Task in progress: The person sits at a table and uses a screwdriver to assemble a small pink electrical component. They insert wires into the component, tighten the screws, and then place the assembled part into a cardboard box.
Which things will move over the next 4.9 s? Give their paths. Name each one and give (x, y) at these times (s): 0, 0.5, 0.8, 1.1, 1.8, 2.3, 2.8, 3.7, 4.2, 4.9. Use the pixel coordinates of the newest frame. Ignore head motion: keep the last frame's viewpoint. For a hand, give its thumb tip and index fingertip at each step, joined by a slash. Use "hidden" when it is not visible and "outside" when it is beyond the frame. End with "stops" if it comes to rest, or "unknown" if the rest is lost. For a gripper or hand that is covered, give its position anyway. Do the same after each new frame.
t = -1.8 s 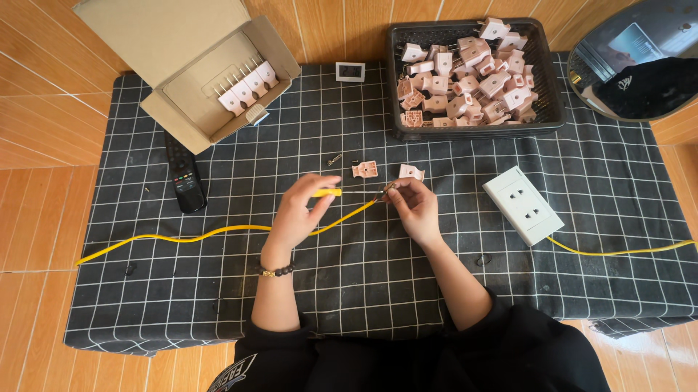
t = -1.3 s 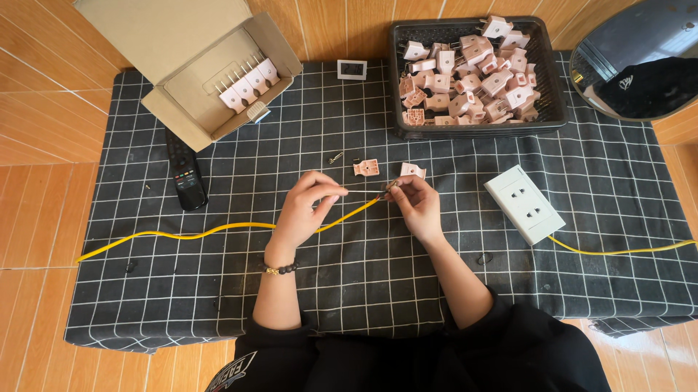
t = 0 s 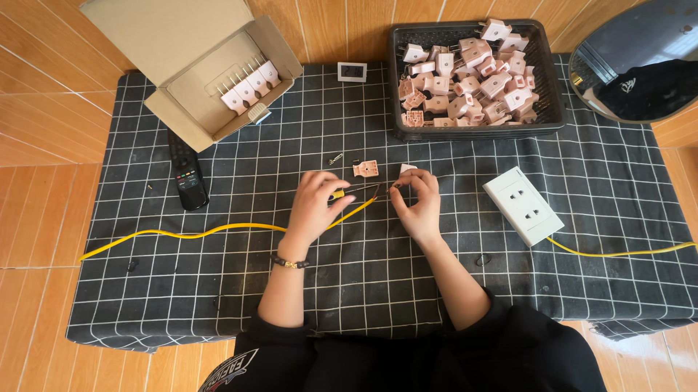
yellow-handled screwdriver: (339, 194) (339, 192) (339, 192) (339, 192) (339, 192) (339, 192) (339, 192) (339, 192) (355, 188) (345, 185)
metal plug pin: (386, 193) (386, 193) (386, 193) (386, 193) hidden hidden hidden (395, 213) (391, 203) (391, 203)
metal plug pin: (336, 158) (336, 158) (337, 165) (337, 168) (384, 185) (392, 181) (391, 180) (393, 188) (399, 185) (399, 180)
left hand: (351, 198)/(349, 187) (359, 188)/(345, 170) (348, 183)/(339, 170) (343, 183)/(339, 174) (377, 198)/(383, 192) (378, 212)/(381, 200) (372, 204)/(379, 191) (375, 206)/(387, 206) (354, 200)/(366, 191) (352, 190)/(351, 179)
right hand: (394, 188)/(396, 186) (394, 188)/(395, 186) (395, 187)/(395, 185) (394, 186)/(395, 185) (382, 194)/(381, 185) (395, 183)/(396, 181) (405, 174)/(404, 177) (401, 181)/(399, 181) (404, 178)/(404, 177) (407, 177)/(408, 175)

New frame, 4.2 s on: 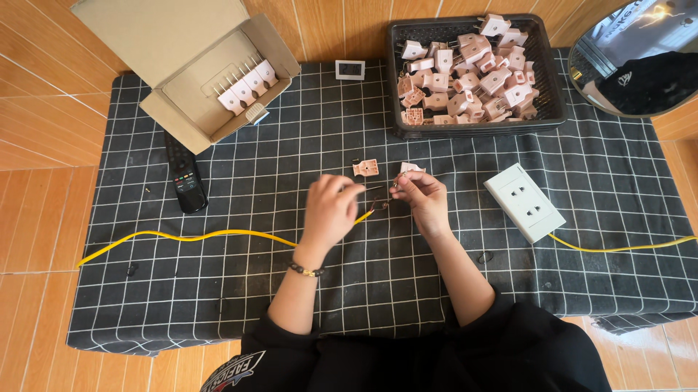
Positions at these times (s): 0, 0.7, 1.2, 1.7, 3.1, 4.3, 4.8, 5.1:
yellow-handled screwdriver: (351, 191) (341, 189) (340, 189) (343, 189) (325, 180) (325, 189) stops
metal plug pin: (389, 205) (389, 205) (389, 205) (389, 205) (389, 205) (390, 197) (387, 219) (386, 220)
metal plug pin: (396, 186) (396, 181) (392, 182) (392, 183) (401, 175) (407, 176) (393, 186) (383, 195)
left hand: (351, 202)/(363, 193) (349, 192)/(348, 181) (344, 190)/(346, 181) (332, 185)/(339, 179) (331, 184)/(327, 170) (365, 211)/(381, 199) (366, 208)/(379, 210) (366, 208)/(379, 209)
right hand: (401, 178)/(401, 177) (405, 177)/(406, 175) (397, 179)/(399, 176) (391, 183)/(394, 177) (400, 177)/(404, 171) (411, 172)/(413, 171) (397, 183)/(396, 182) (389, 192)/(387, 190)

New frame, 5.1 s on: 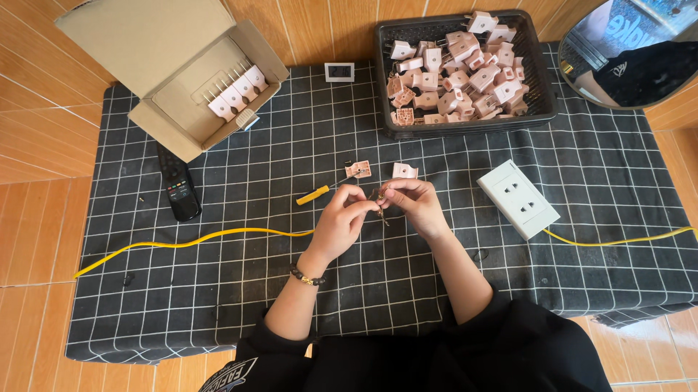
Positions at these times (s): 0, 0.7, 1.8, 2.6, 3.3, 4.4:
metal plug pin: (384, 219) (384, 221) (388, 204) stops
left hand: (364, 208)/(377, 209) (367, 209)/(378, 213) (320, 197)/(324, 168) (326, 188)/(323, 192) (331, 192)/(326, 194) (333, 198)/(339, 183)

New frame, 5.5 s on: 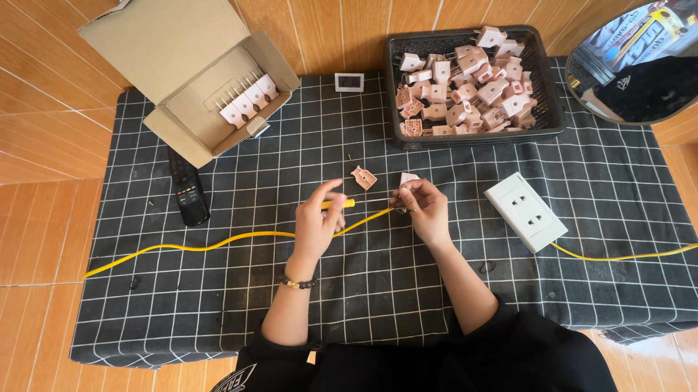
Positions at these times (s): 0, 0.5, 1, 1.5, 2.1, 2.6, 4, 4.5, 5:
yellow-handled screwdriver: (346, 204) (350, 203) (352, 202) (349, 199) (315, 192) stops
yellow cable: (246, 234) (248, 235) (250, 233) (252, 232) (251, 234) (249, 230) (249, 241) (243, 253) (241, 256)
pink plug shell half: (409, 177) (409, 177) (409, 177) (409, 177) (409, 177) (413, 181) (398, 181) (373, 201) (373, 209)
metal plug pin: (401, 211) (405, 211) (405, 209) (407, 207) (405, 206) (397, 184) (408, 179) hidden hidden
metal plug pin: (399, 194) (400, 195) (402, 193) (403, 190) (401, 191) (387, 167) (386, 172) hidden hidden
left hand: (341, 200)/(342, 184) (350, 204)/(353, 191) (347, 203)/(354, 189) (344, 197)/(347, 185) (365, 214)/(367, 200) (362, 212)/(365, 199) (378, 214)/(378, 206) (370, 208)/(379, 202) (364, 206)/(372, 202)
right hand: (400, 189)/(400, 189) (401, 189)/(401, 188) (403, 188)/(404, 186) (404, 185)/(404, 185) (404, 186)/(406, 186) (409, 190)/(429, 164) (400, 186)/(391, 175) (376, 206)/(366, 202) (366, 217)/(362, 218)

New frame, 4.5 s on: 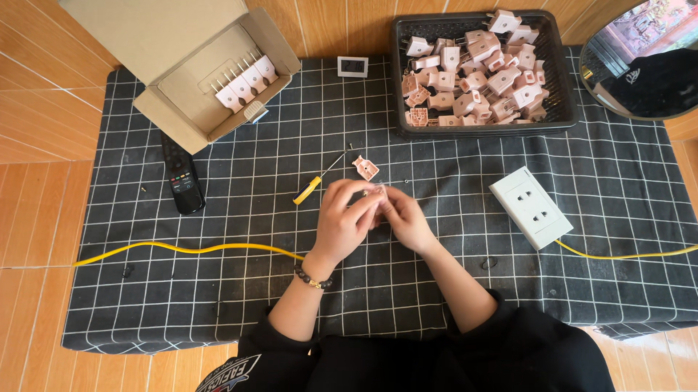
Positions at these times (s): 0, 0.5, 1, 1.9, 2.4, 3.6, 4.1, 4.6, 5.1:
pink plug shell half: (376, 194) (377, 202) (378, 201) (377, 202) (378, 201) (380, 204) (380, 203) (383, 230) (387, 199)
left hand: (374, 201)/(384, 195) (367, 199)/(376, 194) (368, 199)/(376, 188) (365, 200)/(371, 194) (365, 198)/(371, 196) (367, 200)/(371, 198) (369, 199)/(373, 197) (374, 210)/(375, 212) (376, 202)/(380, 212)
right hand: (379, 198)/(369, 194) (369, 210)/(364, 211) (370, 207)/(363, 198) (372, 207)/(365, 199) (373, 205)/(366, 198) (371, 206)/(365, 195) (371, 207)/(366, 201) (375, 219)/(369, 225) (381, 193)/(375, 192)

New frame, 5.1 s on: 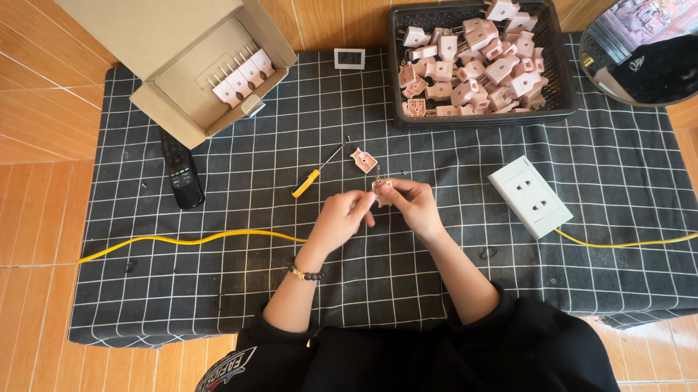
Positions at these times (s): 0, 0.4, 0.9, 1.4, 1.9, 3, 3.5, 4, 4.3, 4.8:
yellow cable: (240, 231) (244, 236) (248, 241) (241, 245) (241, 255) stops
pink plug shell half: (363, 160) (363, 160) (363, 160) (363, 160) (363, 160) (365, 158) (353, 168) (367, 176) (366, 173) (355, 182)
pink plug shell half: (383, 192) (385, 184) (391, 185) (381, 192) (368, 209) (375, 196) (379, 189) stops
metal plug pin: (389, 177) (395, 176) (399, 174) (387, 179) (366, 193) (378, 182) (383, 176) stops
metal plug pin: (378, 174) (371, 177) (376, 186) (368, 195) (362, 202) (368, 183) (373, 177) stops
left hand: (373, 195)/(377, 205) (381, 200)/(378, 194) (388, 201)/(391, 214) (362, 194)/(369, 179) (358, 200)/(365, 203) (357, 201)/(369, 164) (356, 183)/(358, 176) (362, 206)/(368, 190) (365, 203)/(371, 182) (349, 180)/(346, 170)
right hand: (377, 186)/(372, 185) (387, 178)/(382, 173) (395, 177)/(382, 183) (384, 182)/(371, 186) (367, 198)/(356, 202) (370, 194)/(363, 188) (374, 187)/(369, 181) stops

